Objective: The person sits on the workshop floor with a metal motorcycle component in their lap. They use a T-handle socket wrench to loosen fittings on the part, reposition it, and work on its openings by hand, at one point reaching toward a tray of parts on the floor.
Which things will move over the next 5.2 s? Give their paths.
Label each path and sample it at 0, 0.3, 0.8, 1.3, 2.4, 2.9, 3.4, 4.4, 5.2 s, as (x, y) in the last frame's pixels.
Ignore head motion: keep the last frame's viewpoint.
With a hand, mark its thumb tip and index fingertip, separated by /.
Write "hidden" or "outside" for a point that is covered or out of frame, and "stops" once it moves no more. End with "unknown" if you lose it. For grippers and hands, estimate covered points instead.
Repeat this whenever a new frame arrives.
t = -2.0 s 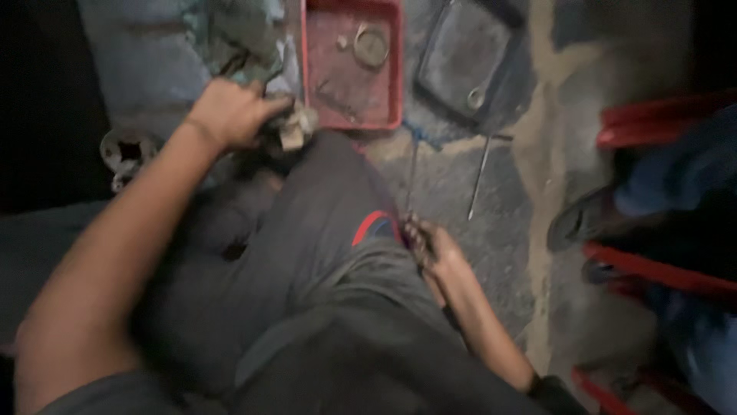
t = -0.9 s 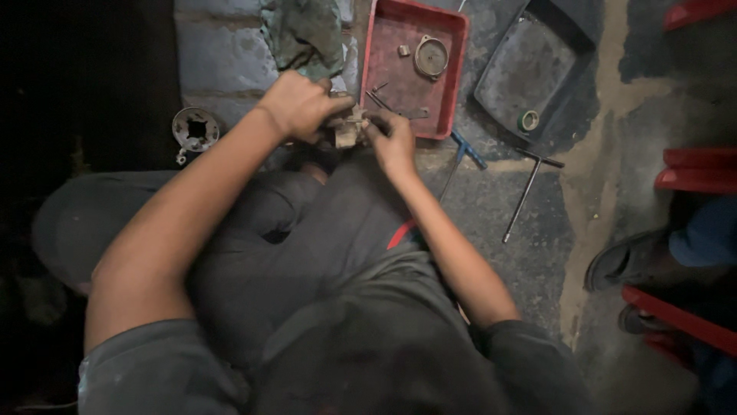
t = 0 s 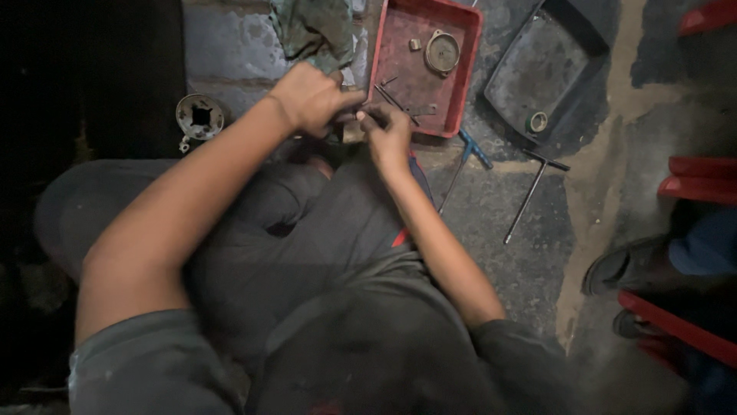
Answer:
blue T-handle socket wrench: (457, 171) (457, 171) (457, 171) (457, 171) (457, 171) (457, 171) (480, 154) (468, 113) (461, 106)
left hand: (324, 131)/(360, 97) (323, 134)/(362, 94) (319, 131)/(339, 64) (308, 133)/(351, 75) (323, 132)/(355, 101) (322, 133)/(356, 101) (326, 127)/(362, 97) stops
right hand: (360, 115)/(362, 113) (366, 119)/(380, 102) (356, 121)/(370, 106) (351, 124)/(359, 108) (363, 129)/(375, 121) (394, 130)/(400, 120) (473, 145)/(472, 161) (474, 105)/(470, 115) (467, 97)/(462, 108)

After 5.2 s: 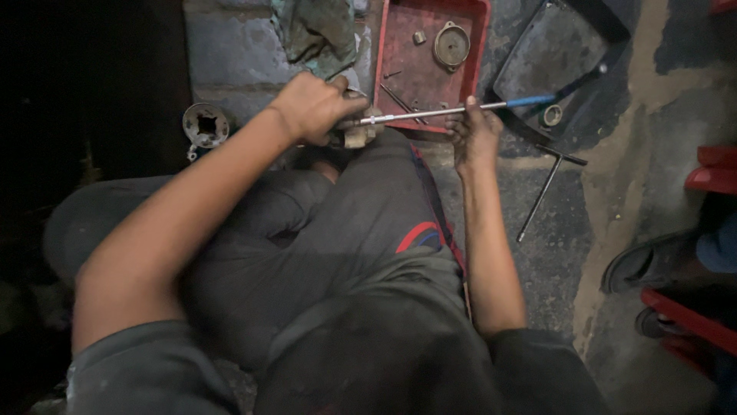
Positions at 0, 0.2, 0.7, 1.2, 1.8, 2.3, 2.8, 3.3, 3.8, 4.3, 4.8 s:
blue T-handle socket wrench: (463, 110) (462, 112) (462, 112) (457, 114) (447, 113) (446, 112) (446, 114) (453, 115) (444, 126) (444, 115) (442, 119)
right hand: (472, 98)/(467, 108) (470, 100)/(466, 112) (470, 104)/(462, 111) (456, 108)/(460, 107) (441, 102)/(445, 107) (444, 106)/(459, 94) (524, 101)/(519, 115) (567, 80)/(547, 68) (512, 125)/(510, 111) (543, 104)/(541, 87) (496, 87)/(510, 83)

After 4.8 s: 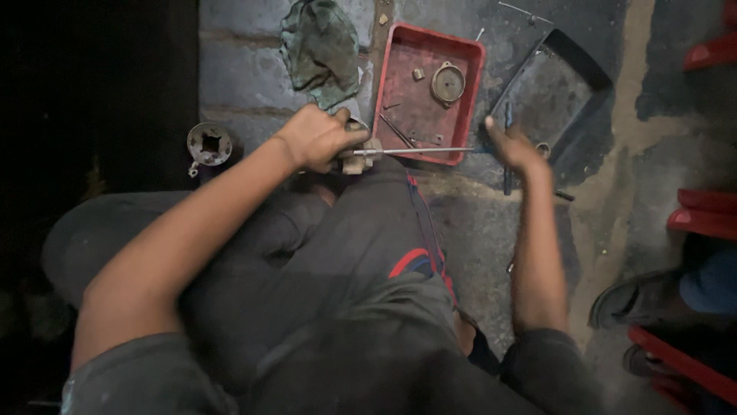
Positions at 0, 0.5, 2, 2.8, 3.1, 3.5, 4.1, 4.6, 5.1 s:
metal starter motor: (354, 157) (354, 156) (351, 143) stops
blue T-handle socket wrench: (438, 150) (446, 139) (440, 125) (434, 125) (433, 117) (439, 120) (431, 131) (432, 128) (435, 119)
left hand: (333, 163)/(361, 137) (331, 164)/(362, 134) (333, 154)/(359, 123) (332, 155)/(356, 123) (333, 155)/(355, 119) (330, 155)/(358, 119) (327, 151)/(352, 120) stops
right hand: (490, 123)/(503, 119) (536, 145)/(526, 123) (558, 112)/(536, 94) (515, 110)/(523, 91) (545, 114)/(529, 94) (525, 99)/(519, 88) (488, 131)/(490, 114) (517, 119)/(511, 98) (539, 116)/(540, 94)

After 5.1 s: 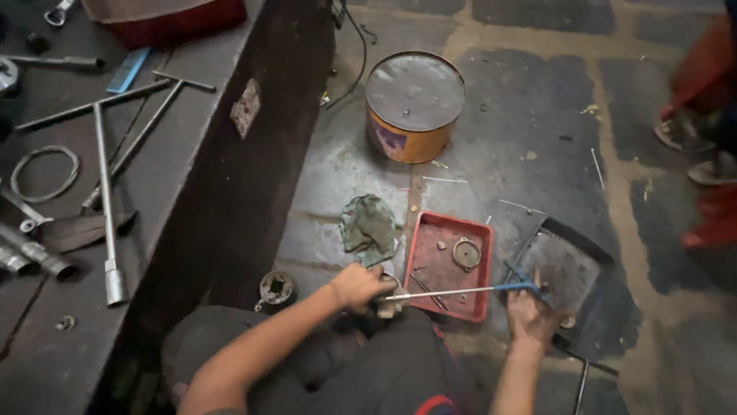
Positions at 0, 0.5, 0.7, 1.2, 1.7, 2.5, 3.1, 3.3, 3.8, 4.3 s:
blue T-handle socket wrench: (464, 290) (467, 304) (474, 298) (464, 299) (465, 297) (456, 302) (462, 307) (457, 304) stops
left hand: (370, 313)/(391, 286) (371, 319)/(399, 288) (373, 318)/(396, 290) (371, 316)/(393, 291) (375, 318)/(399, 290) (375, 321)/(401, 291) (374, 319)/(406, 290) stops
right hand: (555, 293)/(554, 275) (531, 317)/(525, 307) (561, 294)/(542, 278) (534, 289)/(521, 276) (451, 283)/(453, 289) (463, 306)/(459, 288) (446, 310)/(441, 305) (435, 309)/(428, 292) (448, 309)/(441, 302) (441, 311)/(429, 299)

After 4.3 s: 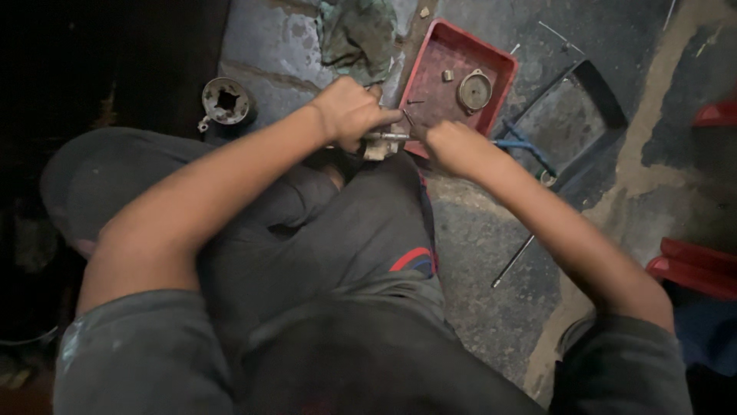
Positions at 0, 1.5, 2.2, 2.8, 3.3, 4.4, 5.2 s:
metal starter motor: (377, 143) (368, 146) (378, 124) (370, 139) (358, 125) (349, 124) (355, 131)
blue T-handle socket wrench: (447, 139) hidden (425, 117) (444, 137) (461, 144) stops
dirty green rag: (358, 37) (356, 38) outside (330, 54) stops
left hand: (362, 148)/(396, 116) (359, 150)/(390, 127) (362, 131)/(411, 101) (355, 142)/(391, 111) (344, 145)/(353, 68) (351, 87)/(328, 86) (350, 123)/(359, 101)
right hand: (430, 149)/(419, 133) (357, 39)/(353, 41) outside (446, 110)/(454, 99) (362, 121)/(375, 104) (362, 123)/(377, 103) (367, 126)/(378, 112)

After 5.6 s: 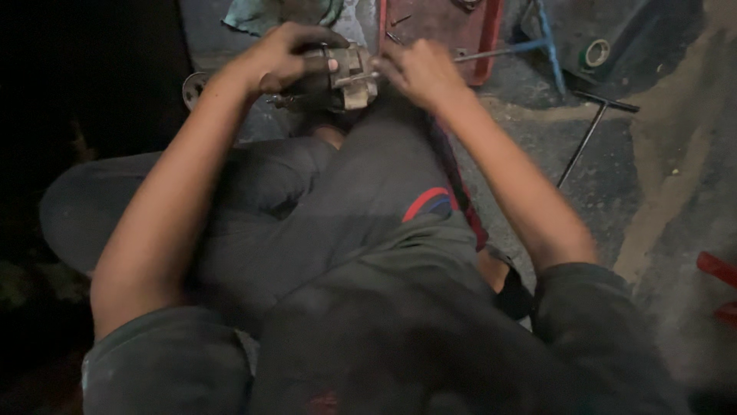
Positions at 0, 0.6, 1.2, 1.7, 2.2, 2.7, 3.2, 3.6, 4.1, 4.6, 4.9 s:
metal starter motor: (340, 78) (341, 76) (341, 77) (343, 81) (345, 79) (342, 77) (340, 78) (336, 96) (343, 101) (345, 96) (335, 101)
blue T-handle socket wrench: (463, 59) (467, 102) (462, 112) (449, 121) stops
left hand: (335, 70)/(340, 43) (335, 66)/(340, 39) (328, 66)/(337, 40) (329, 63)/(328, 47) (334, 89)/(336, 51) (333, 83)/(337, 46) (331, 78)/(329, 39) (320, 69)/(310, 59) (340, 137)/(330, 93) (319, 106)/(311, 109) (302, 118)/(295, 114)
right hand: (374, 63)/(387, 55) (398, 64)/(416, 81) (464, 77)/(456, 107) (425, 91)/(431, 87) (421, 76)/(428, 66) (422, 85)/(426, 72) (360, 17)/(362, 15) (359, 50)/(355, 59) (382, 58)/(374, 70) (386, 54)/(379, 49) (376, 86)/(377, 67)

